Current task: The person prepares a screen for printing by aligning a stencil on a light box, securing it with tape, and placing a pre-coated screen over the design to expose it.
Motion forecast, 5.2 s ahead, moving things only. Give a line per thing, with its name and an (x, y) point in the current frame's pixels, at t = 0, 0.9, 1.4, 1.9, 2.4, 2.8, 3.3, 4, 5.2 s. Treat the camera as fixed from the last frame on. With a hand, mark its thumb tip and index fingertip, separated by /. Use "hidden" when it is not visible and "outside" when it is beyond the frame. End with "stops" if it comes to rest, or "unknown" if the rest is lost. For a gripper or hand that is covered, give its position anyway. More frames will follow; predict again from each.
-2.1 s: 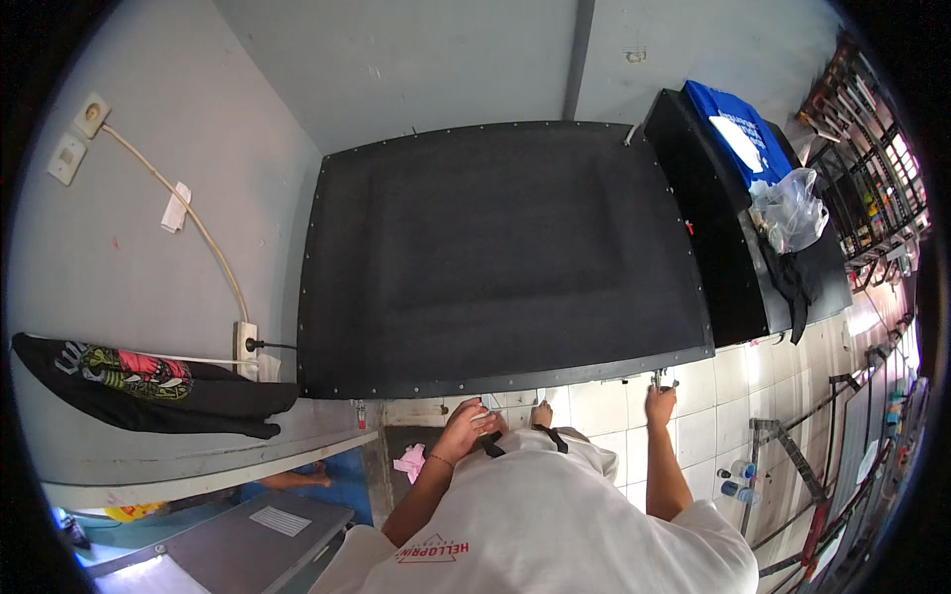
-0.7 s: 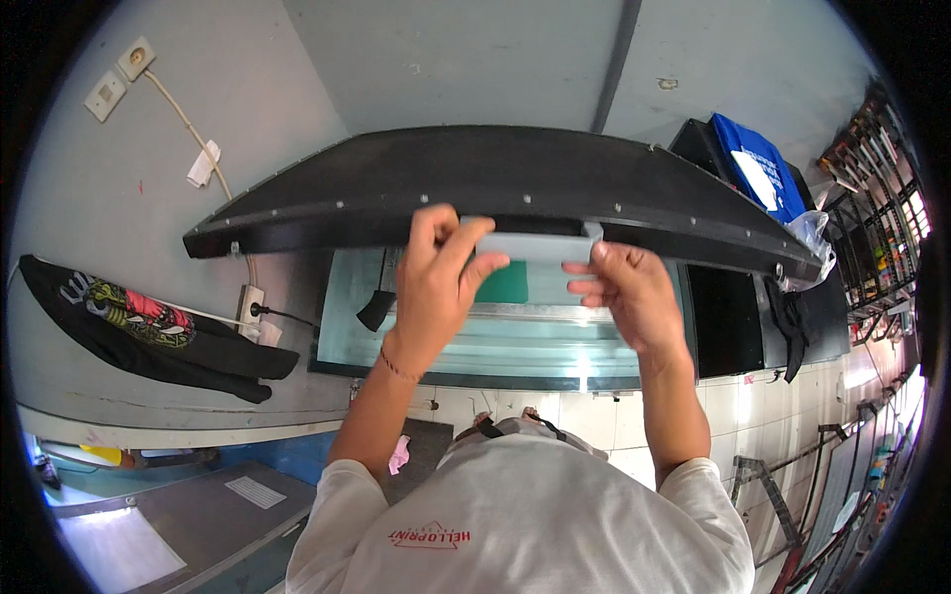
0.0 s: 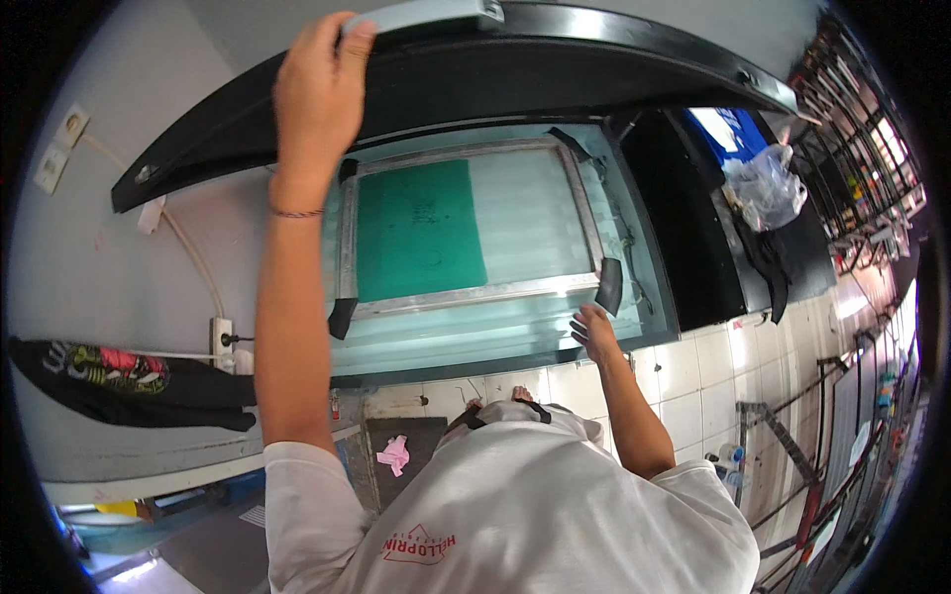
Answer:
black exposure unit lid: (461, 77) (436, 77) (436, 77) (436, 77) (436, 77) (436, 77) (518, 111) (426, 84) (426, 84)
silver and yellow-edged screen with green coating: (473, 226) (473, 226) (473, 226) (473, 226) (473, 226) (473, 226) (473, 226) (475, 214) (469, 201)
short black corner pad: (342, 316) (342, 316) (323, 320) (315, 327) stops
small black corner pad: (348, 169) (348, 169) (348, 169) (345, 169) (319, 196) (320, 183) stops
long curved black corner pad: (609, 285) (639, 297) stops
left hand: (375, 24)/(357, 20) (342, 359)/(328, 353) (340, 347)/(337, 354) (340, 185)/(347, 185) (309, 204)/(315, 209) (286, 178)/(279, 165) (401, 3)/outside (320, 248)/(310, 251) (285, 296)/(303, 285)
right hand: (583, 303)/(582, 304) (647, 320)/(651, 326) (684, 320)/(683, 329) (698, 347)/(711, 351) (671, 325)/(681, 323) (590, 202)/(596, 203) (560, 177)/(566, 177) (591, 229)/(603, 225) (708, 237)/(684, 241)

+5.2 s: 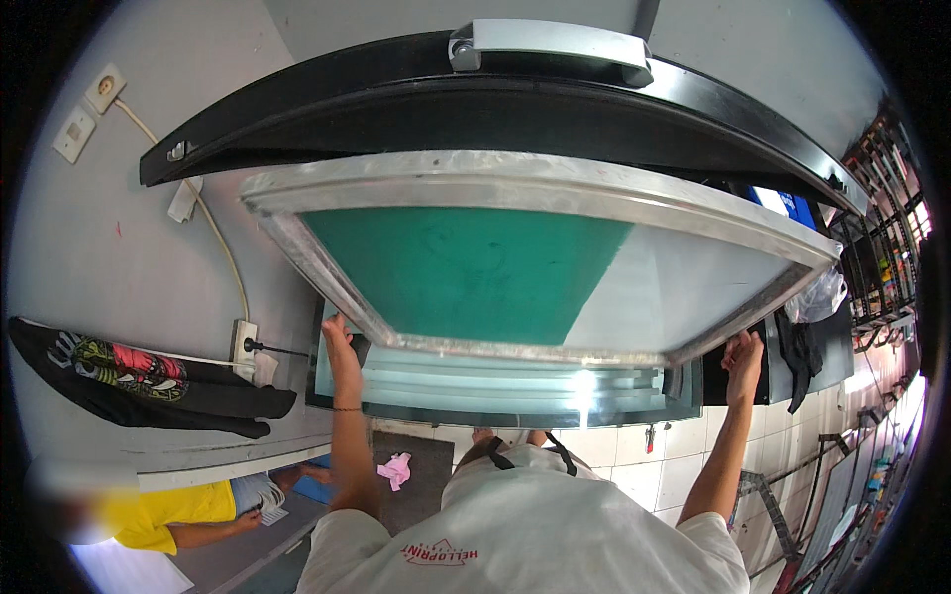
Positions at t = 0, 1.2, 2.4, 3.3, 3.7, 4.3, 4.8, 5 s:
silver and yellow-edged screen with green coating: (542, 267) (531, 325) (531, 323) (531, 322) (533, 322) (523, 327) (519, 324) (506, 325)
scorpion design stencil sheet: hidden (483, 326) (486, 324) (484, 326) (493, 340) (788, 353) (796, 368) (792, 359)
left hand: (325, 321)/(344, 308) (397, 297)/(388, 296) (487, 424)/(478, 407) (490, 423)/(481, 404) (491, 422)/(480, 401) (458, 412)/(458, 403) (443, 401)/(441, 398) (389, 383)/(383, 376)
right hand: (754, 333)/(731, 331) (657, 326)/(659, 322) (513, 272)/(522, 267) (525, 309)/(525, 308) (537, 320)/(541, 320) (796, 388)/(794, 387) (808, 398)/(800, 404) (788, 380)/(787, 385)

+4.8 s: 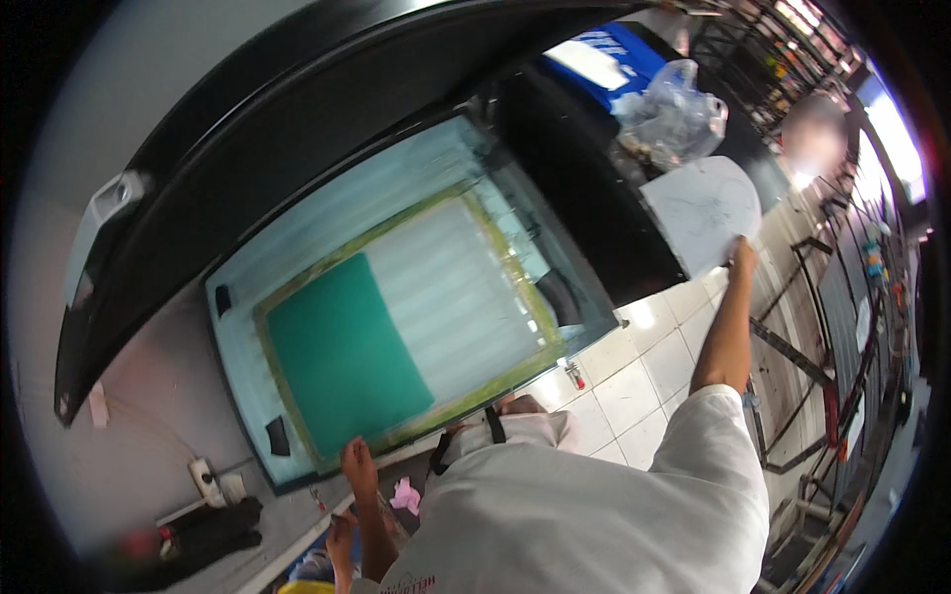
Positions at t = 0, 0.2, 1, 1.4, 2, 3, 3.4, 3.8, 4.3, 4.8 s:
silver and yellow-edged screen with green coating: (401, 327) (396, 332) (394, 334) (345, 391) (279, 570) outside hidden hidden hidden hidden
left hand: (361, 443)/(360, 439) (314, 450)/(308, 447) (290, 456)/(296, 460) (326, 526)/(326, 528) outside/(464, 593) (526, 429)/(524, 424) (555, 331)/(556, 330) (612, 347)/(613, 349) (688, 336)/(687, 339) (729, 348)/(723, 347)
right hand: (736, 235)/(732, 244) (697, 234)/(702, 238) (518, 252)/(529, 257) (480, 236)/(483, 250) (328, 444)/(337, 415) (616, 341)/(614, 342) (635, 347)/(631, 347) (700, 298)/(694, 298) (682, 254)/(677, 260) (689, 257)/(687, 257)

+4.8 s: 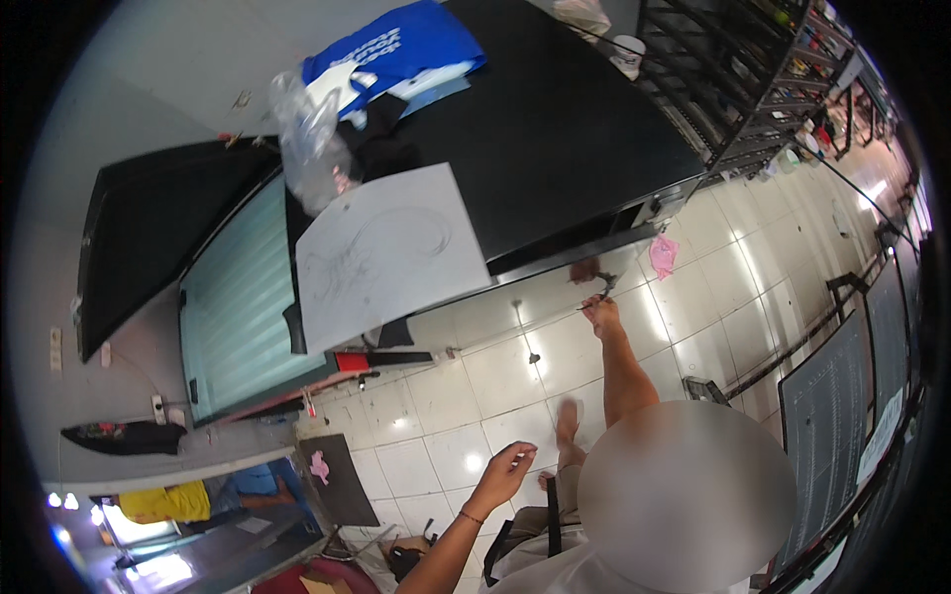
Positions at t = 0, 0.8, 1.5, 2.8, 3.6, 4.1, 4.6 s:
red-framed screen with green coating: hidden (430, 335) (463, 283) (503, 519) outside outside outside
black cabinet door: (542, 270) (441, 472) (377, 447) (374, 463) (425, 487) (467, 472) (486, 377)
left hand: (532, 454)/(533, 449) (490, 542)/(457, 521) (329, 549)/(323, 546) (327, 526)/(320, 522) (382, 520)/(375, 516) (511, 468)/(488, 460) (502, 355)/(484, 321)
right hand: (593, 294)/(591, 294) (600, 460)/(605, 464) (496, 262)/(498, 263) (565, 465)/(568, 456) (726, 517)/(726, 509) (718, 508)/(728, 506) (719, 507)/(727, 509)

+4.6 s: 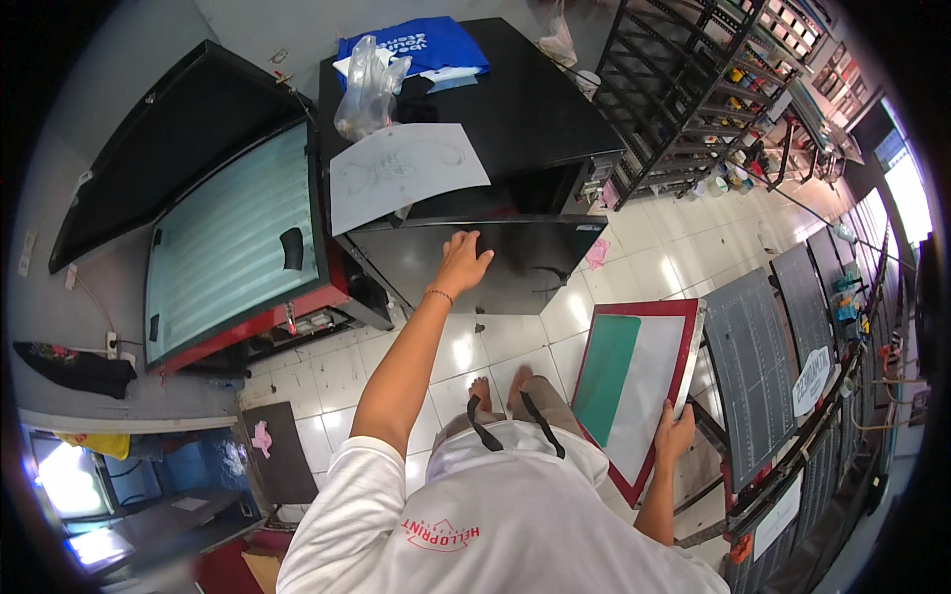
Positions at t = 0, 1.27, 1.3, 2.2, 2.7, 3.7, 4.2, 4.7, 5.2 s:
red-framed screen with green coating: (633, 389) (658, 353) (665, 356) (452, 413) (203, 347) (213, 247) (214, 245) (218, 245) (227, 245)
black cabinet door: (478, 264) (470, 240) (470, 239) (473, 247) stops
left hand: (490, 254)/(476, 232) (471, 256)/(462, 236) (474, 260)/(465, 243) (315, 344)/(331, 349) (181, 389)/(196, 393) (175, 313)/(179, 317) (176, 312)/(177, 314) (174, 311)/(176, 312) (176, 371)/(178, 370)
right hand: (670, 402)/(678, 409) (749, 420)/(743, 429) (758, 427)/(752, 430) (737, 461)/(718, 442) (351, 273)/(371, 262) (311, 200)/(321, 199) (303, 198)/(316, 196) (301, 200)/(319, 190) (364, 345)/(364, 346)

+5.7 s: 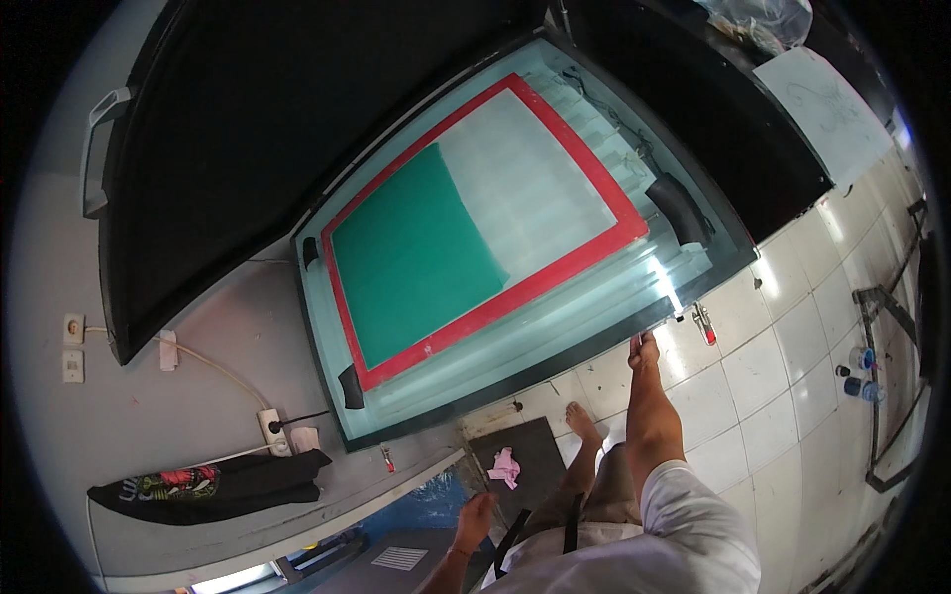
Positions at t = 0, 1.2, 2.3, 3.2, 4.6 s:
left hand: (489, 498)/(492, 498) (537, 442)/(537, 439) (856, 316)/(846, 319) (890, 410)/(882, 411) outside/(790, 574)
right hand: (649, 329)/(644, 327) (682, 446)/(687, 435) unknown

